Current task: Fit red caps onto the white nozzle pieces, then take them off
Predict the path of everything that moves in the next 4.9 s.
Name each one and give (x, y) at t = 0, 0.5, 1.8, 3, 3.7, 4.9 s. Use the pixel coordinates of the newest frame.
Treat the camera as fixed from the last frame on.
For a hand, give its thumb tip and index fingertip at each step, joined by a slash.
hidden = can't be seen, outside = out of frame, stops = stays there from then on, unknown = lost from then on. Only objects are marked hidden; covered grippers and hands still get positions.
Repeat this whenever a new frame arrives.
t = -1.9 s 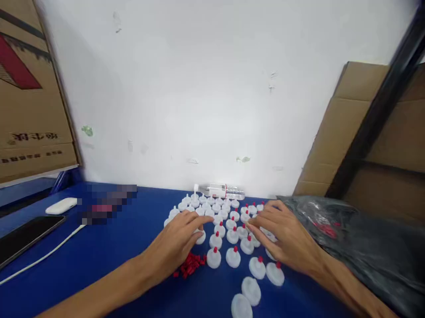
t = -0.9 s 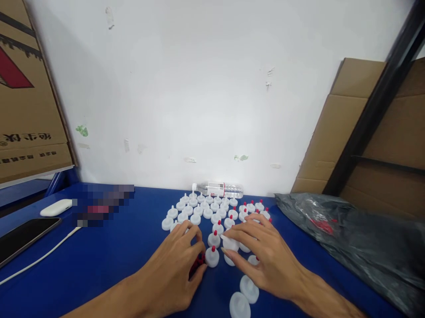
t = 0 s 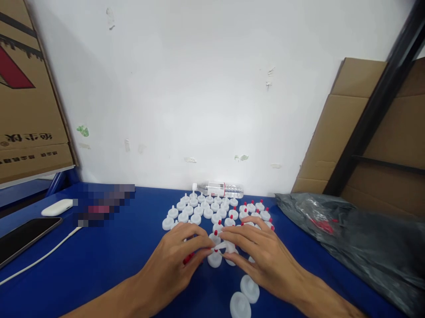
white nozzle piece: (228, 247) (228, 257) (257, 235) (258, 250) stops
small red cap: (212, 250) (212, 253) (255, 227) (261, 242) stops
white nozzle piece: hidden hidden hidden hidden (212, 194) (204, 218)
left hand: (209, 246)/(217, 248) (216, 256)/(216, 254) (201, 235)/(205, 245) (198, 248)/(201, 247) (201, 262)/(206, 270) (193, 221)/(197, 217)
right hand: (227, 252)/(219, 236) (224, 269)/(219, 247) (254, 230)/(258, 235) (221, 211)/(217, 209) (217, 198)/(215, 198) (198, 237)/(198, 215)

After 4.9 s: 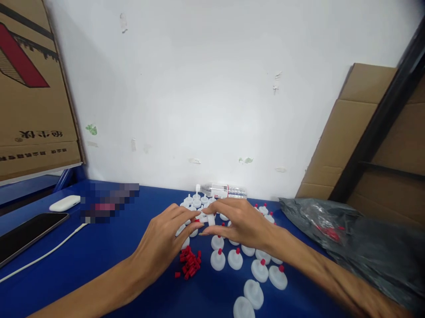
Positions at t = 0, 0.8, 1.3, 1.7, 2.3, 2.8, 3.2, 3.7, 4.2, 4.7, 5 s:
white nozzle piece: (211, 219) (202, 223) (218, 207) (210, 223) stops
small red cap: (197, 221) (207, 213) (212, 208) (211, 216) stops
white nozzle piece: hidden hidden hidden hidden (225, 214) (226, 201) (213, 215) (209, 219) (207, 223) (207, 224) (224, 204)
small red cap: hidden hidden hidden hidden hidden (200, 226) (197, 220) (200, 220) (197, 219) (210, 210) (217, 206)
left hand: (199, 223)/(202, 218) (200, 221)/(190, 245) (199, 238)/(201, 248) (202, 250)/(196, 259) (197, 240)/(200, 244) (199, 228)/(205, 229) (199, 223)/(203, 219) (198, 221)/(203, 219) (195, 221)/(194, 236) (199, 222)/(194, 241) (200, 240)/(206, 248)
right hand: (203, 238)/(204, 216) (200, 242)/(198, 225) (215, 210)/(214, 206) (213, 210)/(215, 214) (225, 216)/(224, 208) (223, 205)/(224, 197) (210, 225)/(208, 210) (207, 232)/(203, 213) (201, 238)/(199, 221) (202, 237)/(200, 223) (219, 207)/(219, 204)

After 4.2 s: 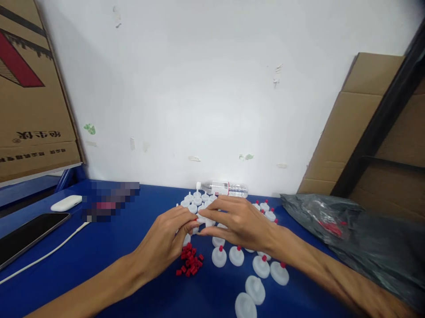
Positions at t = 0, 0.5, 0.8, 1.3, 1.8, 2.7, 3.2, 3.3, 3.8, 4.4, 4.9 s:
white nozzle piece: (207, 221) (207, 221) (224, 201) (224, 216) stops
small red cap: (197, 217) (211, 208) (217, 204) (225, 209) stops
white nozzle piece: hidden hidden hidden hidden (232, 204) (224, 191) (211, 211) (211, 211) (207, 214) (224, 199) (230, 208)
small red cap: hidden hidden hidden hidden hidden (206, 230) (197, 211) (197, 211) (197, 212) (216, 200) (225, 202)
left hand: (195, 219)/(194, 233) (199, 220)/(194, 238) (201, 237)/(206, 245) (205, 253)/(204, 263) (204, 255)/(203, 267) (204, 233)/(210, 233) (197, 212)/(202, 211) (197, 212)/(201, 210) (196, 214)/(200, 215) (197, 216)/(204, 212) (204, 276)/(202, 270)
right hand: (201, 236)/(199, 219) (202, 235)/(200, 220) (220, 205)/(219, 201) (224, 204)/(227, 206) (230, 210)/(228, 203) (222, 196)/(221, 188) (207, 223)/(202, 206) (207, 221)/(202, 204) (204, 225)/(201, 209) (218, 201)/(216, 197) (230, 204)/(229, 197)

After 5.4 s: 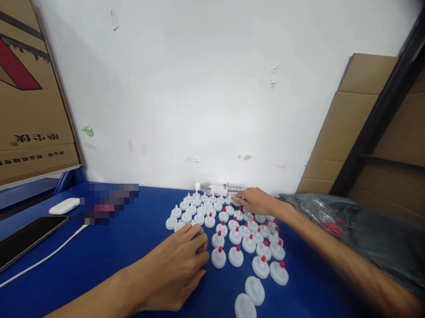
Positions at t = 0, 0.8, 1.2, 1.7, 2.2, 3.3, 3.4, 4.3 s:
white nozzle piece: (237, 201) (216, 207) (209, 215) (206, 216) (203, 217) (239, 201) (239, 201) (238, 205)
small red cap: hidden (196, 219) (196, 218) (196, 220) (193, 220) (239, 194) hidden hidden
left hand: (204, 271)/(198, 275) (196, 220)/(202, 212) (196, 220)/(201, 207) (196, 223)/(201, 216) (190, 220)/(191, 234) (197, 276)/(196, 274) (198, 275)/(195, 273) (205, 247)/(215, 244)
right hand: (236, 206)/(234, 198) (214, 218)/(203, 194) (209, 226)/(202, 209) (218, 225)/(205, 229) (219, 222)/(210, 233) (237, 199)/(236, 191) unknown

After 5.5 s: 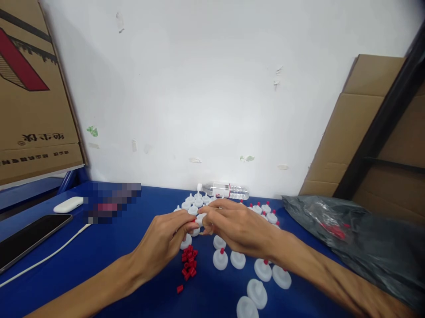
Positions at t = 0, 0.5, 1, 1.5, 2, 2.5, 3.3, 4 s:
white nozzle piece: (202, 219) (202, 221) (237, 194) hidden hidden hidden hidden hidden
small red cap: (195, 221) (196, 221) (230, 188) (231, 192) (231, 197) hidden hidden hidden
white nozzle piece: hidden hidden hidden hidden hidden (219, 208) (210, 213) (203, 217)
small red cap: hidden hidden hidden hidden (198, 225) (199, 224) (199, 216) (196, 217)
small red cap: hidden hidden hidden (196, 275) (197, 285) stops
small red cap: hidden hidden hidden hidden (172, 305) (179, 317) stops
left hand: (193, 220)/(195, 233) (196, 224)/(195, 238) (194, 270)/(201, 259) (196, 267)/(200, 272) (196, 227)/(202, 227) (196, 225)/(204, 225) (196, 219)/(204, 215) (190, 218)/(195, 226)
right hand: (216, 223)/(207, 235) (218, 228)/(202, 238) (230, 197)/(228, 194) (230, 197)/(232, 203) (228, 199)/(239, 212) (218, 209)/(219, 215) (206, 225)/(203, 206) (208, 223)/(209, 230)

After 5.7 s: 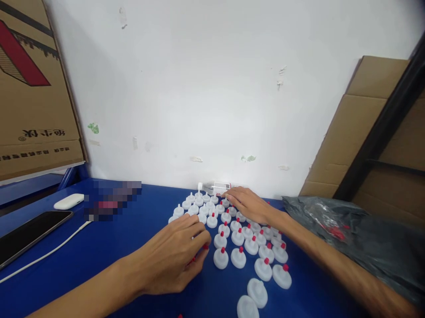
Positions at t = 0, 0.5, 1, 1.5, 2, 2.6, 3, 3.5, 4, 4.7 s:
white nozzle piece: hidden (232, 189) (212, 212) (203, 217) (218, 209) (226, 204) hidden hidden hidden hidden
small red cap: hidden (203, 219) (200, 214) (196, 218) (211, 213) hidden hidden hidden hidden hidden
white nozzle piece: hidden hidden hidden hidden hidden hidden hidden (219, 205) (221, 213) (210, 214)
left hand: (204, 249)/(206, 254) (199, 221)/(204, 223) (196, 216)/(202, 212) (193, 218)/(195, 229) (200, 225)/(203, 219) (194, 265)/(195, 269) (202, 241)/(205, 246) (197, 214)/(201, 215) (196, 214)/(199, 215) (198, 218)/(207, 216)
right hand: (227, 197)/(222, 200) (225, 190)/(225, 190) (208, 223)/(204, 206) (205, 229)/(206, 228) (214, 214)/(209, 210) (226, 198)/(231, 209) (217, 213)/(216, 219) (217, 210)/(214, 208) (222, 214)/(219, 212) (214, 213)/(204, 212)

